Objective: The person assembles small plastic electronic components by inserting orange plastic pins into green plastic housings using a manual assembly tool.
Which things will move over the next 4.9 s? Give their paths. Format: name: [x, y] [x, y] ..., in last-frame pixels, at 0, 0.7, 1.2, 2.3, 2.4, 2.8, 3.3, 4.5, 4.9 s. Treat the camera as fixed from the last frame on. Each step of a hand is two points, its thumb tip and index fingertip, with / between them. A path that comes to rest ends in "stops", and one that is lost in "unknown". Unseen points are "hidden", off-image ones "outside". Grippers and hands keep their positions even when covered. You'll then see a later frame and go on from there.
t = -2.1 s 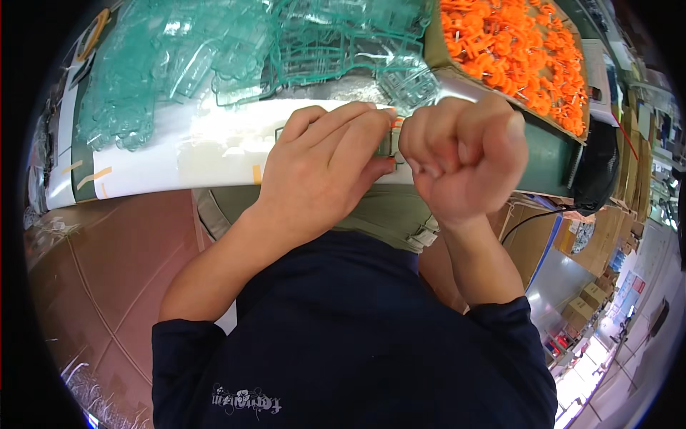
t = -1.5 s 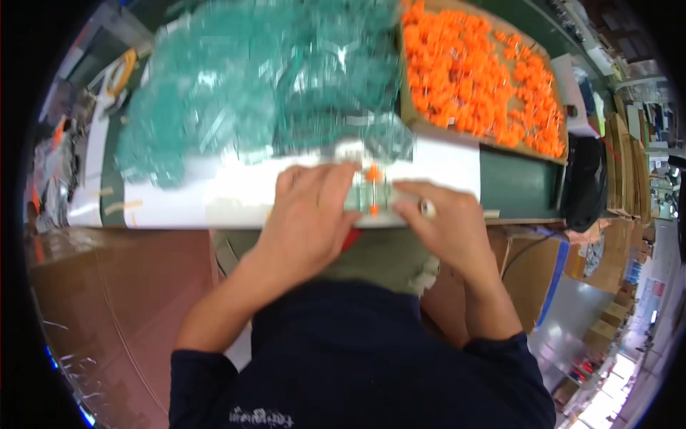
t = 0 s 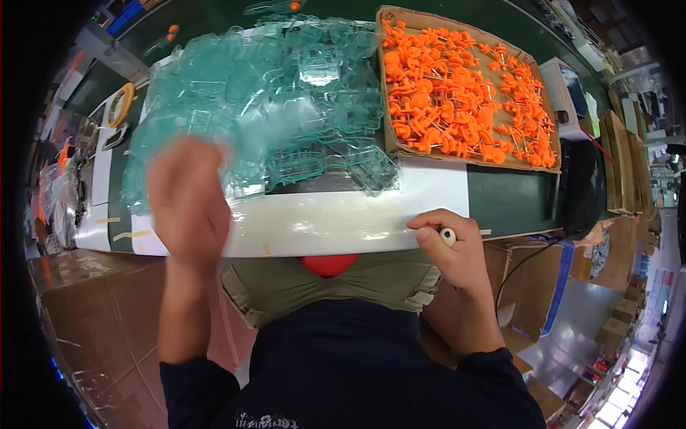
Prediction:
white glue pen: [448, 237] [443, 125] [458, 119] [429, 225] [425, 226] [432, 242] [412, 253] [417, 213] [404, 204]
clear green plastic housing: [241, 145] [326, 221] [330, 229] [324, 234] stops
metal pin with orange wheels: hidden hidden [425, 114] [369, 234] [367, 234] [370, 245] [372, 248] [358, 224] [359, 226]
left hand: [213, 173]/[221, 150] [344, 252]/[347, 227] [347, 253]/[357, 228] [360, 252]/[360, 211] [359, 253]/[364, 213] [366, 263]/[360, 214] [367, 269]/[363, 220] [350, 238]/[357, 204] [353, 237]/[356, 203]
right hand: [419, 236]/[411, 228] [433, 133]/[441, 127] [446, 113]/[452, 108] [382, 219]/[385, 208] [379, 222]/[381, 210] [541, 201]/[499, 251] [515, 194]/[480, 253] [464, 166]/[439, 212] [434, 141]/[419, 193]

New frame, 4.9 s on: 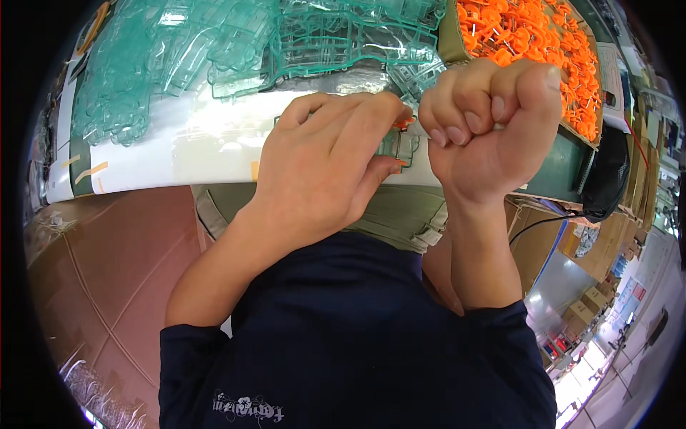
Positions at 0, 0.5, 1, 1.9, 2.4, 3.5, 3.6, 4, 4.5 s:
white glue pen: [482, 129] hidden hidden [447, 183] [463, 195] [552, 103] [539, 81] [530, 67] [520, 33]
left hand: [383, 158]/[403, 112] [388, 159]/[403, 118] [386, 155]/[400, 114] [352, 173]/[376, 111] unknown
right hand: [540, 64]/[507, 120] [572, 140]/[516, 181] [543, 159]/[479, 191] [410, 175]/[412, 136] [427, 191]/[422, 170] [532, 92]/[529, 87] [528, 80]/[528, 75] [522, 64]/[522, 52] [519, 39]/[512, 28]

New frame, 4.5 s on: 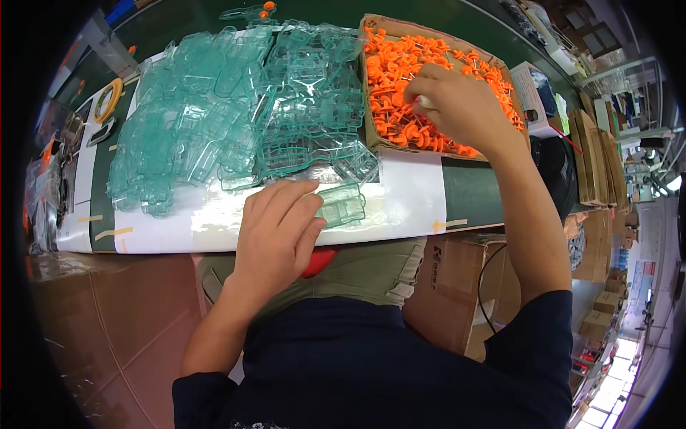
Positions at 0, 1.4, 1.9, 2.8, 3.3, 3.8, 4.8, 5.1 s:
white glue pen: [426, 102] [415, 214] [415, 221] [401, 188] hidden hidden [417, 230] [416, 230]
clear green plastic housing: [318, 208] [314, 215] [317, 211] [318, 218] [318, 217] [317, 216] [322, 189] outside
metal pin with orange wheels: hidden [364, 228] [348, 204] [350, 214] [352, 212] [352, 210] [362, 183] outside
left hand: [318, 221]/[320, 201] [358, 251]/[357, 199] [350, 222]/[352, 186] [340, 229]/[348, 193] [345, 227]/[349, 197] [349, 226]/[348, 199] [323, 206]/[339, 149] [300, 6]/outside
right hand: [425, 107]/[419, 100] [522, 175]/[483, 216] [501, 173]/[468, 215] [428, 131]/[416, 173] [450, 150]/[431, 193] [450, 179]/[421, 218] [385, 235]/[382, 219] [384, 230]/[381, 220]

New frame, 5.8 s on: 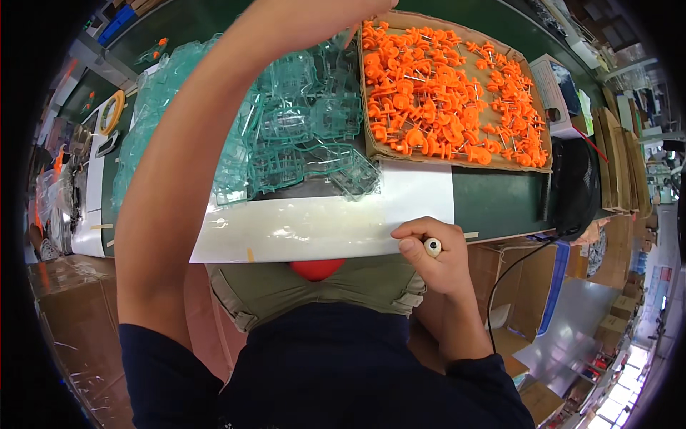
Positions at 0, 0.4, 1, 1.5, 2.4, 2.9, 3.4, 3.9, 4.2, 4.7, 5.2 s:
white glue pen: [433, 247] [480, 193] [472, 144] [491, 172] [401, 212] [400, 232] [400, 255] [398, 256] [405, 251] [386, 211] hidden
clear green plastic housing: [184, 32] [132, 68] stops
metal pin with orange wheels: [195, 26] [138, 61] stops
clear green plastic housing: hidden [331, 240] [319, 225] [311, 230] [297, 224] [297, 224] [297, 224] [300, 226] [302, 225] [304, 235] [308, 233]
metal pin with orange wheels: hidden hidden hidden hidden [348, 256] [351, 258] [350, 262] [334, 226] [338, 225] [342, 232] [347, 230]
left hand: [368, 23]/outside [323, 257]/[337, 221] [334, 245]/[344, 216] [315, 250]/[330, 222] [336, 272]/[340, 247] [346, 279]/[336, 229] [348, 282]/[335, 233] [330, 242]/[332, 205] [333, 240]/[336, 207] [336, 244]/[336, 216] [339, 242]/[339, 213]
right hand: [399, 242]/[395, 234] [453, 180]/[450, 177] [449, 136]/[455, 139] [459, 152]/[458, 152] [359, 226]/[357, 220] [514, 204]/[468, 255] [521, 226]/[471, 275] [496, 200]/[461, 252] [482, 195]/[445, 245] [407, 149]/[393, 200] [440, 187]/[421, 235]

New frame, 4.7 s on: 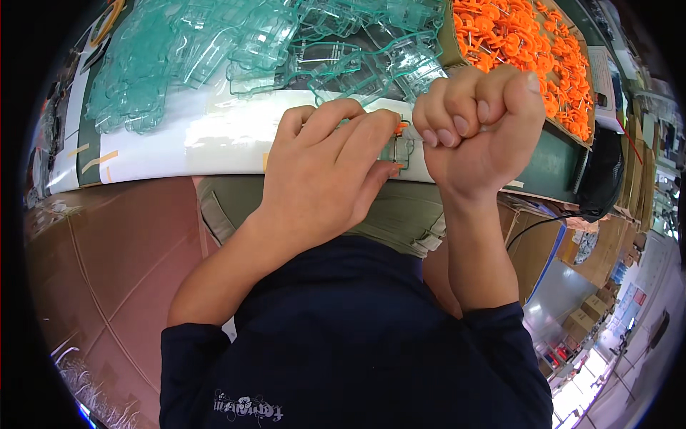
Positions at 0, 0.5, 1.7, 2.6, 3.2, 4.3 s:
white glue pen: [477, 129] hidden [456, 106] [499, 137] hidden [544, 88]
clear green plastic housing: [345, 143] [350, 141] [353, 141] [369, 145] hidden hidden
metal pin with orange wheels: [396, 147] [402, 146] [399, 143] [415, 149] hidden hidden
clear green plastic housing: hidden hidden [362, 81] [362, 81] [364, 118] [355, 143]
left hand: [379, 162]/[394, 125] [382, 160]/[397, 122] [376, 178]/[392, 131] [352, 167]/[378, 124] unknown
right hand: [516, 66]/[494, 117] [549, 121]/[513, 168] [433, 93]/[431, 76] [448, 129]/[453, 91] [413, 119]/[404, 80] [520, 72]/[518, 67]

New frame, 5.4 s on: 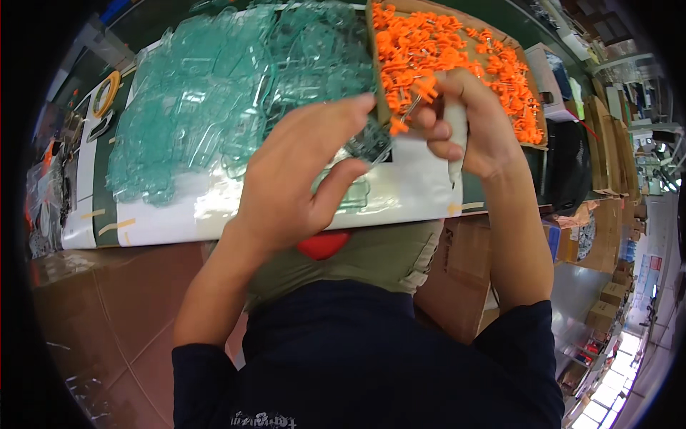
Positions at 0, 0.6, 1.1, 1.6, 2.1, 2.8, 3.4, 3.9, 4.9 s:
white glue pen: [456, 134] [437, 180] [434, 185] [427, 204] [425, 198] hidden hidden hidden [450, 175]
metal pin with orange wheels: [412, 105] [371, 194] [368, 197] [359, 199] [356, 190] [359, 193] [359, 189] stops
left hand: [354, 160]/[366, 127] [372, 223]/[348, 157] [366, 223]/[343, 161] [355, 220]/[357, 171] [351, 204]/[356, 166] [350, 207]/[351, 170] [351, 203]/[351, 179] [351, 204]/[351, 175] [326, 212]/[336, 169]
right hand: [440, 75]/[423, 89] [543, 139]/[507, 179] [548, 145]/[515, 182] [522, 161]/[490, 200] [491, 149]/[460, 186] [417, 107]/[406, 154] [462, 157]/[436, 200] [429, 143]/[409, 186] [406, 187]/[395, 160]

